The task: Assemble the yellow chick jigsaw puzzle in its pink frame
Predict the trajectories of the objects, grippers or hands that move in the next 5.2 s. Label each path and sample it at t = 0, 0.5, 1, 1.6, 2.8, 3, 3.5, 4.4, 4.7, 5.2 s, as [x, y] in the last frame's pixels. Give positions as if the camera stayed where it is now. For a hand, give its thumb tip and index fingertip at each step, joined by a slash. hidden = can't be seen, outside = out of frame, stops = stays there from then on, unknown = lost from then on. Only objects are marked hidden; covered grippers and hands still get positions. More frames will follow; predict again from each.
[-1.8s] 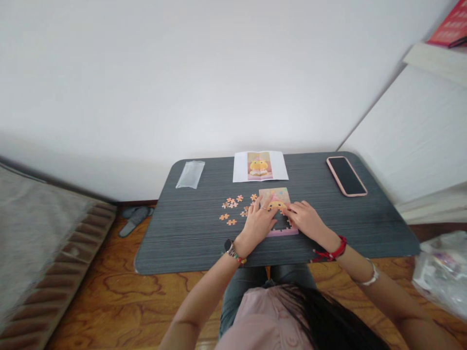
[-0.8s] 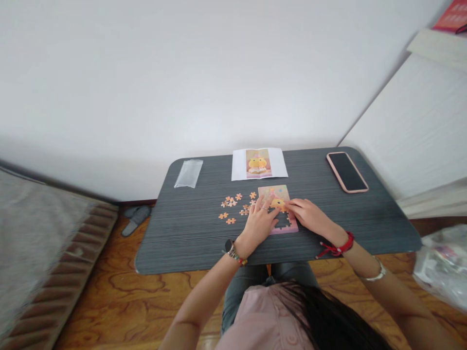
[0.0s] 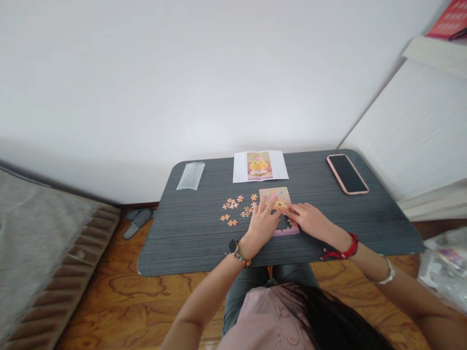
yellow-orange jigsaw piece: [233, 223] [233, 223] [233, 223] [233, 226] [285, 215] [285, 216] [287, 217] [285, 214] hidden hidden
left hand: [278, 219]/[282, 212] [264, 219]/[271, 209] [212, 233]/[213, 225] [219, 228]/[223, 220] [278, 228]/[285, 218] [278, 227]/[284, 218] [278, 227]/[284, 217] [273, 218]/[279, 210] [237, 215]/[239, 205] [224, 223]/[225, 214]
right hand: [292, 217]/[283, 212] [299, 210]/[285, 207] [291, 212]/[282, 212] [237, 224]/[238, 226] [288, 217]/[286, 217] [288, 217]/[285, 217] [292, 220]/[287, 220] [298, 212]/[290, 210] [288, 207]/[280, 207] [264, 214]/[260, 218]

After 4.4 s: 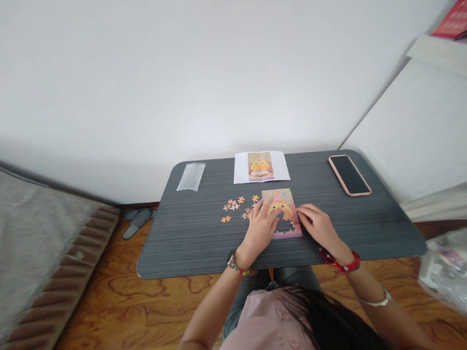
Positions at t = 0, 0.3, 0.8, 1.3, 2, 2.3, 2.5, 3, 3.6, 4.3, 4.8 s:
yellow-orange jigsaw piece: [226, 219] [226, 219] [226, 219] [227, 220] [257, 219] [276, 224] [279, 224] [284, 215] [281, 213] stops
left hand: [275, 220]/[281, 211] [239, 216]/[241, 206] [225, 224]/[227, 216] [223, 223]/[224, 222] [254, 223]/[253, 222] [270, 227]/[271, 224] [273, 226]/[274, 223] [278, 219]/[279, 215] [277, 216]/[275, 215] stops
right hand: [300, 214]/[292, 212] [290, 208]/[282, 209] [265, 216]/[261, 219] [258, 226]/[254, 230] [281, 225]/[276, 227] [280, 222]/[278, 224] [282, 223]/[282, 227] [286, 213]/[284, 217] [298, 211]/[292, 211] [288, 217]/[281, 215] [287, 218]/[281, 216]

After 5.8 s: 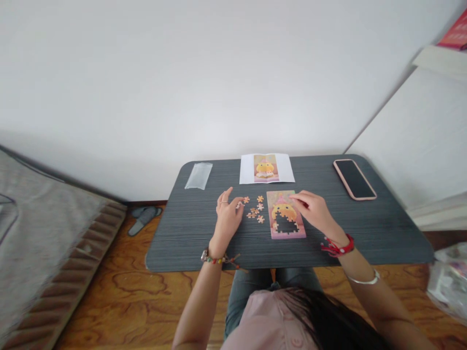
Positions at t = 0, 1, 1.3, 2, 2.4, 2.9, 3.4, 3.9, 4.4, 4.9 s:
yellow and pink jigsaw piece: [260, 199] [260, 199] [260, 199] [260, 199] [260, 199] [259, 202] [274, 213] [278, 216] stops
left hand: [240, 205]/[244, 201] [229, 212]/[231, 206] [234, 204]/[234, 202] [237, 201]/[240, 201] [234, 202]/[239, 201] [244, 210]/[248, 205] [272, 228]/[277, 223] [273, 227]/[278, 218] [273, 226]/[278, 216] [265, 217]/[271, 211]
right hand: [294, 201]/[288, 202] [266, 203]/[262, 199] [263, 202]/[260, 201] [276, 201]/[270, 201] [265, 200]/[259, 198] [261, 200]/[262, 202] [279, 211]/[274, 215] [282, 214]/[276, 213] [282, 220]/[278, 220] [299, 208]/[286, 205]

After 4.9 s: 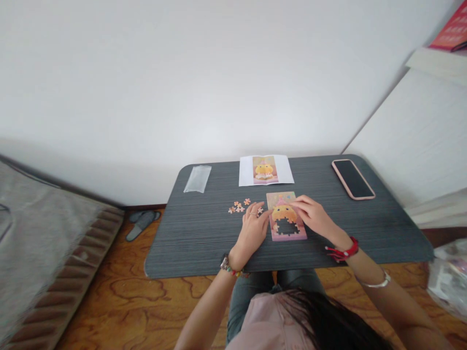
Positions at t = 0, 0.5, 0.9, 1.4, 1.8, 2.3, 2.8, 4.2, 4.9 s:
peach jigsaw piece: [236, 203] [236, 203] [236, 204] [264, 203] [279, 222] [279, 222] [280, 222] hidden hidden
left hand: [265, 219]/[272, 213] [227, 206]/[229, 200] [224, 207]/[227, 202] [240, 214]/[243, 210] [270, 229]/[274, 225] [272, 229]/[276, 224] [273, 230]/[278, 222] [235, 222]/[237, 213] [230, 222]/[231, 211]
right hand: [299, 209]/[286, 206] [267, 201]/[261, 204] [240, 205]/[235, 206] [267, 204]/[264, 204] [282, 223]/[280, 222] [282, 221]/[277, 221] [281, 221]/[278, 221] [270, 214]/[264, 216] [250, 206]/[249, 206]

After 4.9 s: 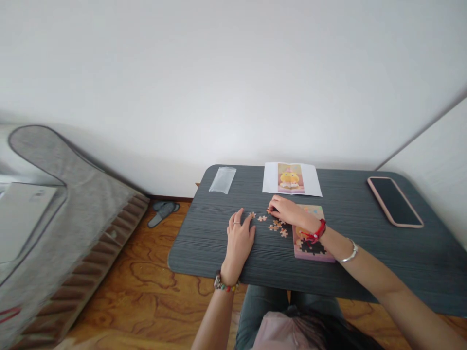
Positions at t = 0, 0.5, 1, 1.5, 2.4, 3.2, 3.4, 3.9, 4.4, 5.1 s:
orange-pink jigsaw piece: [270, 210] [271, 213] [270, 214] [289, 215] [314, 237] [312, 236] [312, 238] [313, 238] [313, 238] hidden
left hand: [251, 227]/[253, 216] [255, 226]/[257, 216] [252, 226]/[253, 215] [253, 224]/[255, 215] [298, 244]/[304, 235] [302, 246]/[308, 237] [302, 246]/[308, 238] [306, 248]/[313, 239] [304, 246]/[308, 241] [256, 231]/[259, 222]
right hand: [272, 213]/[271, 214] [271, 214]/[272, 214] [270, 215]/[271, 216] [291, 216]/[289, 217] [313, 234]/[309, 235] [313, 236]/[306, 236] [315, 240]/[308, 237] [319, 245]/[308, 236] [319, 246]/[310, 243] [290, 225]/[283, 227]

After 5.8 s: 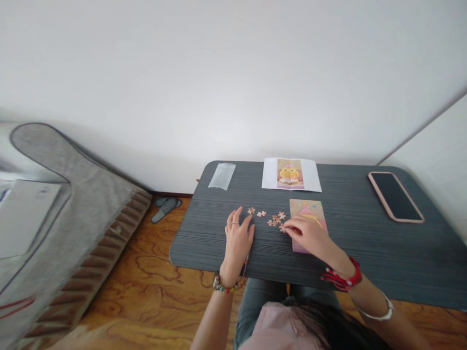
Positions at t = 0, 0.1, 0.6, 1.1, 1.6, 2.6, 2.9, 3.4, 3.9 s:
left hand: [250, 226]/[252, 217] [250, 227]/[251, 219] [256, 226]/[259, 217] [256, 226]/[258, 217] [252, 229]/[254, 220] [247, 226]/[248, 218] [256, 225]/[258, 216] [260, 228]/[264, 218] [261, 227]/[265, 218]
right hand: [287, 228]/[284, 232] [294, 226]/[291, 231] [320, 230]/[317, 233] [312, 228]/[309, 231] [284, 228]/[281, 225] [257, 209]/[254, 206] [287, 216]/[281, 211] stops

